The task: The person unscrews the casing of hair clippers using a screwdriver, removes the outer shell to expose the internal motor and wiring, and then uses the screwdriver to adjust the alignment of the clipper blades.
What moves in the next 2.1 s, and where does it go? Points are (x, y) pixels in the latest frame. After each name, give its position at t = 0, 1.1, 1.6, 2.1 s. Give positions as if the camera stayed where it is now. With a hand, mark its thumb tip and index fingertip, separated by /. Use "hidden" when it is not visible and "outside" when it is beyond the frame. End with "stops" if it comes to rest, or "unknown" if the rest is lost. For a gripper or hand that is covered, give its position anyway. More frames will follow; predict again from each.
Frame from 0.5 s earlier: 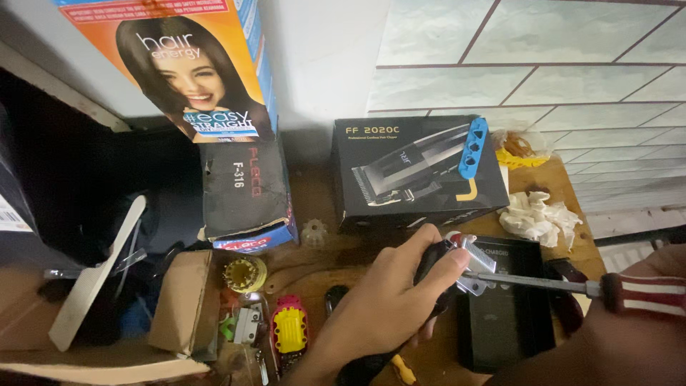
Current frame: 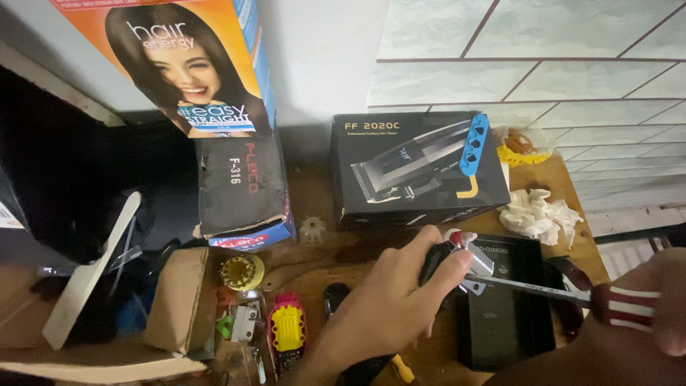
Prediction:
black hair clipper: (413, 308) (405, 300) (338, 311) (314, 349)
red and white handled screwdriver: (602, 303) (681, 337) (499, 259) (407, 302)
left hand: (466, 256)/(457, 269) (445, 244)/(445, 256) (369, 240)/(375, 241) (346, 290)/(346, 286)
right hand: outside (655, 309)/(638, 274) (434, 246)/(435, 225) (363, 296)/(361, 287)

